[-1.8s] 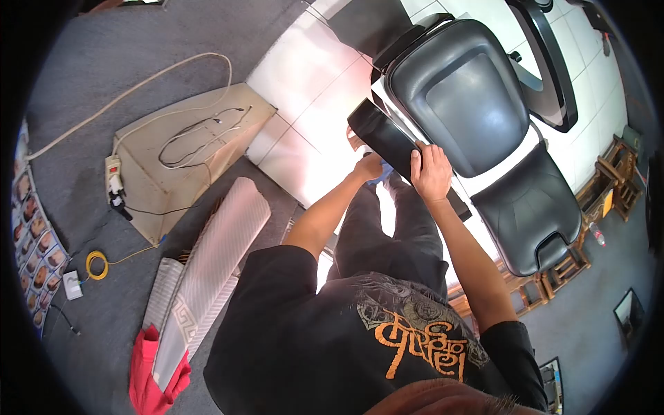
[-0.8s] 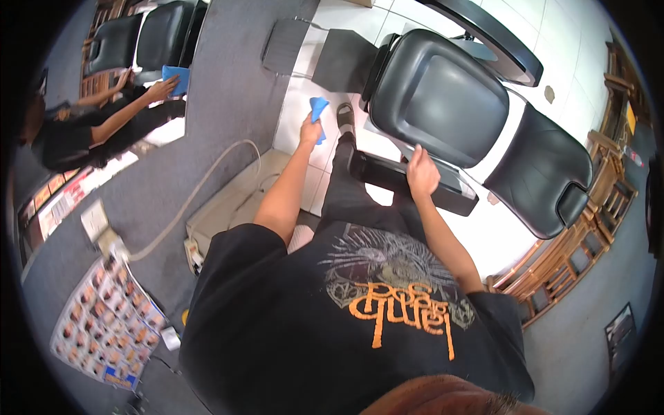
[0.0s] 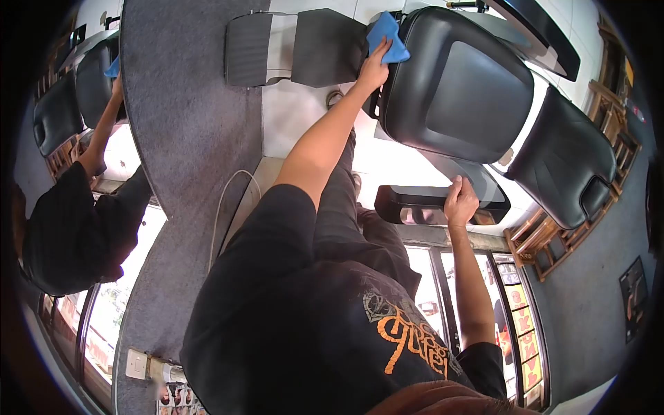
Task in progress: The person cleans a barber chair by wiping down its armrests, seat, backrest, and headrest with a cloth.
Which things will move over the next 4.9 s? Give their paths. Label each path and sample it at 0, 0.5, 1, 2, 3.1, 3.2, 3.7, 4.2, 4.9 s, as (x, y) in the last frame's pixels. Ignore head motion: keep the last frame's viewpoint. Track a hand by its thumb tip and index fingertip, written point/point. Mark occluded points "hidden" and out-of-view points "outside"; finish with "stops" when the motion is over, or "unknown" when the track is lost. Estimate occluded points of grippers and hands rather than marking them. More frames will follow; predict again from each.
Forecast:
blue cleaning cloth: (387, 37) (361, 119) (390, 8) (344, 133) (360, 112) (353, 131) (377, 15) (355, 98) (369, 12)
left hand: (386, 60)/(390, 38) (359, 131)/(357, 120) (391, 8)/(389, 11) (334, 138)/(335, 138) (361, 126)/(356, 115) (354, 124)/(350, 126) (384, 15)/(378, 14) (361, 108)/(356, 103) (374, 11)/(370, 15)

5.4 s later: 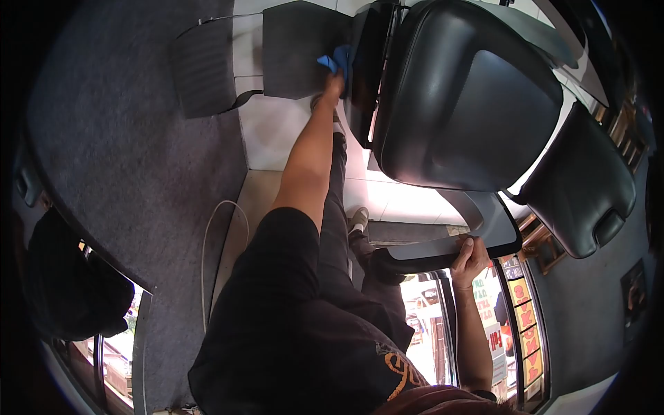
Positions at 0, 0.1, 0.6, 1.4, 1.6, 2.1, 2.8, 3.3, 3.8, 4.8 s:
blue cleaning cloth: (337, 62) (334, 83) (342, 53) (337, 68) (336, 57) (339, 27) (347, 105) (320, 209) (377, 338) (477, 333)
left hand: (340, 68)/(339, 72) (338, 89)/(338, 93) (356, 66)/(355, 64) (336, 75)/(339, 81) (336, 58)/(341, 67) (346, 28)/(347, 37) (355, 121)/(355, 119) (323, 223)/(321, 195) (380, 344)/(382, 327) (466, 356)/(475, 344)
right hand: (472, 237)/(463, 240) (471, 237)/(462, 241) (471, 238)/(462, 241) (471, 238)/(464, 241) (470, 237)/(463, 239) (471, 237)/(462, 241) (470, 242)/(467, 248) (472, 247)/(467, 248) (493, 280)/(493, 263) (498, 318)/(485, 315)

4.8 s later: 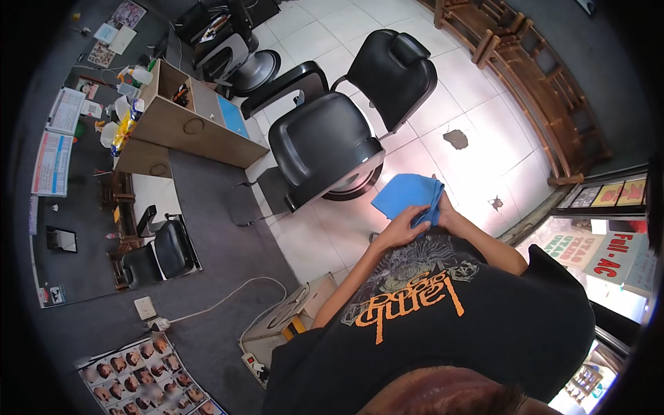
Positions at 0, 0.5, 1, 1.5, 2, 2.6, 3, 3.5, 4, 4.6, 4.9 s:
blue cleaning cloth: (409, 197) (479, 146) (498, 114) (450, 40) (387, 28) (367, 53) (384, 31) (375, 54) (374, 71) (380, 88) (373, 83)
left hand: (429, 224)/(428, 207) (423, 168)/(431, 183) (448, 147)/(443, 145) (411, 106)/(433, 109) (412, 103)/(429, 98) (411, 98)/(416, 102) (413, 95)/(420, 97) (419, 92)/(423, 99) (424, 70)/(429, 79) (425, 69)/(427, 77) (429, 69)/(430, 79)
right hand: (435, 176)/(416, 188) (499, 130)/(476, 128) (494, 111)/(485, 103) (454, 27)/(443, 34) (391, 34)/(385, 28) (362, 52)/(358, 57) (402, 37)/(392, 38) (383, 62)/(376, 68) (382, 77)/(376, 85) (387, 93)/(384, 102) (379, 88)/(374, 96)

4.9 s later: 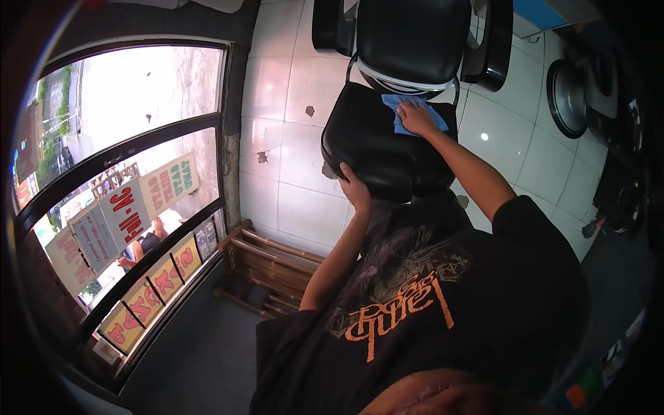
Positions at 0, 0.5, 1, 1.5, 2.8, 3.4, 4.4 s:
blue cleaning cloth: (413, 113) (411, 129) (365, 129) (282, 129) (362, 72) (357, 89) (350, 65)
left hand: (341, 164)/(345, 162) (349, 162)/(351, 164) (300, 161)/(304, 160) (268, 113)/(278, 111) outside outside outside
right hand: (397, 109)/(398, 101) (416, 109)/(410, 114) (372, 117)/(376, 113) (274, 120)/(284, 109) (355, 71)/(369, 72) (346, 63)/(354, 64) (358, 62)/(355, 60)

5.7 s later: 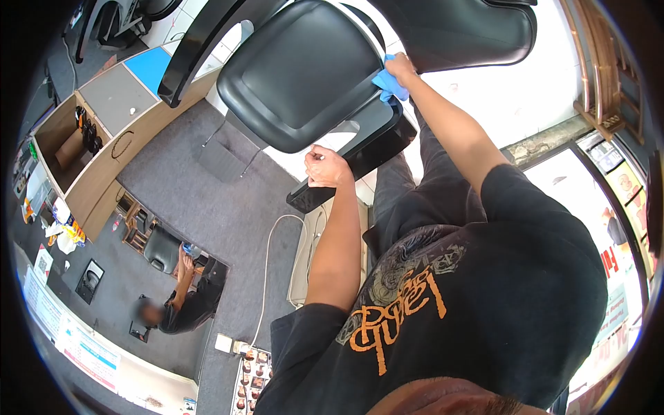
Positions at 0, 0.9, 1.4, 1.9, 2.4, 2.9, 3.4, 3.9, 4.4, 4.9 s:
blue cleaning cloth: (390, 83) (400, 98) (396, 94) (417, 113) (412, 105) (390, 94) (420, 117) (399, 90) (412, 100) (413, 112)
right hand: (390, 61)/(395, 58) (399, 97)/(388, 90) (410, 93)/(388, 90) (405, 101)/(391, 89) (403, 99)/(379, 95) (402, 97)/(387, 89) (420, 107)/(413, 91) (413, 91)/(389, 86) (414, 92)/(414, 83) (414, 105)/(406, 102)

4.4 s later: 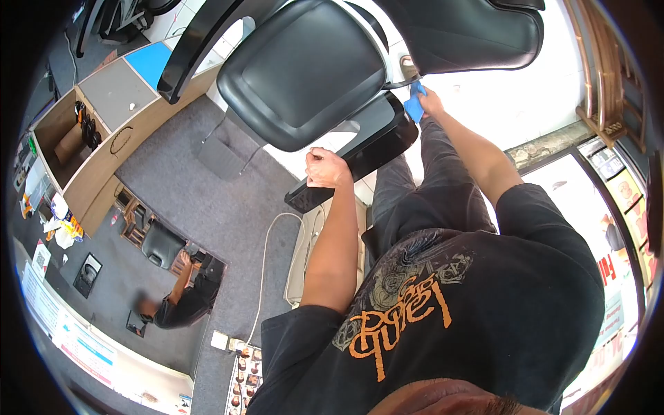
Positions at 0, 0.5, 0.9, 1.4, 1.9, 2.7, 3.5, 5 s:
blue cleaning cloth: (414, 102) (414, 114) (399, 76) (392, 94) (390, 96) (391, 94) (364, 108) (345, 119)
right hand: (416, 94)/(416, 84) (415, 107)/(407, 103) (398, 55)/(397, 48) (385, 81)/(384, 86) (365, 130)/(376, 124) (365, 113)/(373, 108) (362, 115)/(375, 112) (352, 125)/(363, 117)

